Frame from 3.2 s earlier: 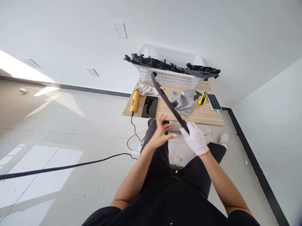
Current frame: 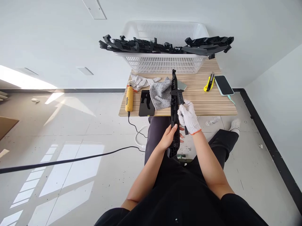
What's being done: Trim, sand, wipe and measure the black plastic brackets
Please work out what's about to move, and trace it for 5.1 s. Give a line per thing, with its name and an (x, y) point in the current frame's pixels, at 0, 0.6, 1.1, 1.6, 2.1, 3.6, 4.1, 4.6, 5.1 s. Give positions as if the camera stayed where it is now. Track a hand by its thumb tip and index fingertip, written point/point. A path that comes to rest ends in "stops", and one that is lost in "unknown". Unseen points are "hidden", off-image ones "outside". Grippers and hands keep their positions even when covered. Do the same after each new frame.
right hand: (180, 104)/(183, 101) (179, 104)/(184, 103) (180, 100)/(185, 107) (177, 100)/(182, 104) (177, 107)/(179, 102) (178, 108)/(180, 107) (178, 110)/(181, 103) (182, 105)/(185, 107) (179, 107)/(185, 102)

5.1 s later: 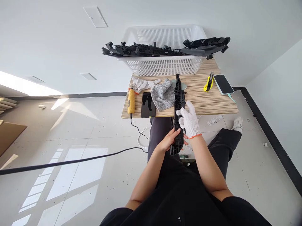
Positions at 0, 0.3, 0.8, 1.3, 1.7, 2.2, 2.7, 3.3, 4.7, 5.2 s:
long black plastic bracket: (178, 114) (178, 114) (178, 114) (178, 115) (179, 115) (179, 108) (178, 109) (178, 108) (209, 98) (201, 70)
black caliper: (183, 105) (182, 104) (182, 104) (182, 104) (182, 104) (187, 124) (186, 126) (183, 129) (194, 100) (194, 100)
left hand: (181, 128)/(183, 131) (181, 128)/(183, 130) (182, 128)/(183, 131) (182, 130)/(183, 131) (185, 142)/(186, 130) (185, 138)/(187, 128) (184, 138)/(187, 128) (184, 138)/(187, 129) (184, 150)/(191, 139) (187, 140)/(184, 126)
right hand: (180, 107)/(185, 102) (180, 107)/(184, 104) (182, 105)/(186, 107) (182, 104)/(185, 106) (183, 105)/(186, 104) (189, 131)/(192, 128) (186, 132)/(190, 133) (183, 134)/(184, 134) (229, 41)/(226, 50) unknown

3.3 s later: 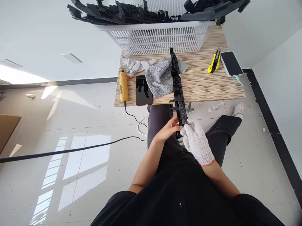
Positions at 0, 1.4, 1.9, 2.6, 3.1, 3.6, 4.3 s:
long black plastic bracket: (178, 94) (217, 79) (209, 40) outside (217, 4) outside (226, 4)
black caliper: (184, 117) (192, 83) stops
left hand: (184, 127)/(188, 117) (185, 139)/(191, 128) (188, 129)/(184, 113) (186, 131)/(184, 114) (178, 132)/(179, 117) (177, 133)/(183, 126) (181, 134)/(188, 130)
right hand: (184, 123)/(185, 123) outside unknown

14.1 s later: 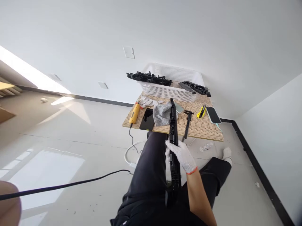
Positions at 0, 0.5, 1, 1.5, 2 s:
long black plastic bracket: (174, 149) (176, 143) (174, 148) (172, 150) (175, 151)

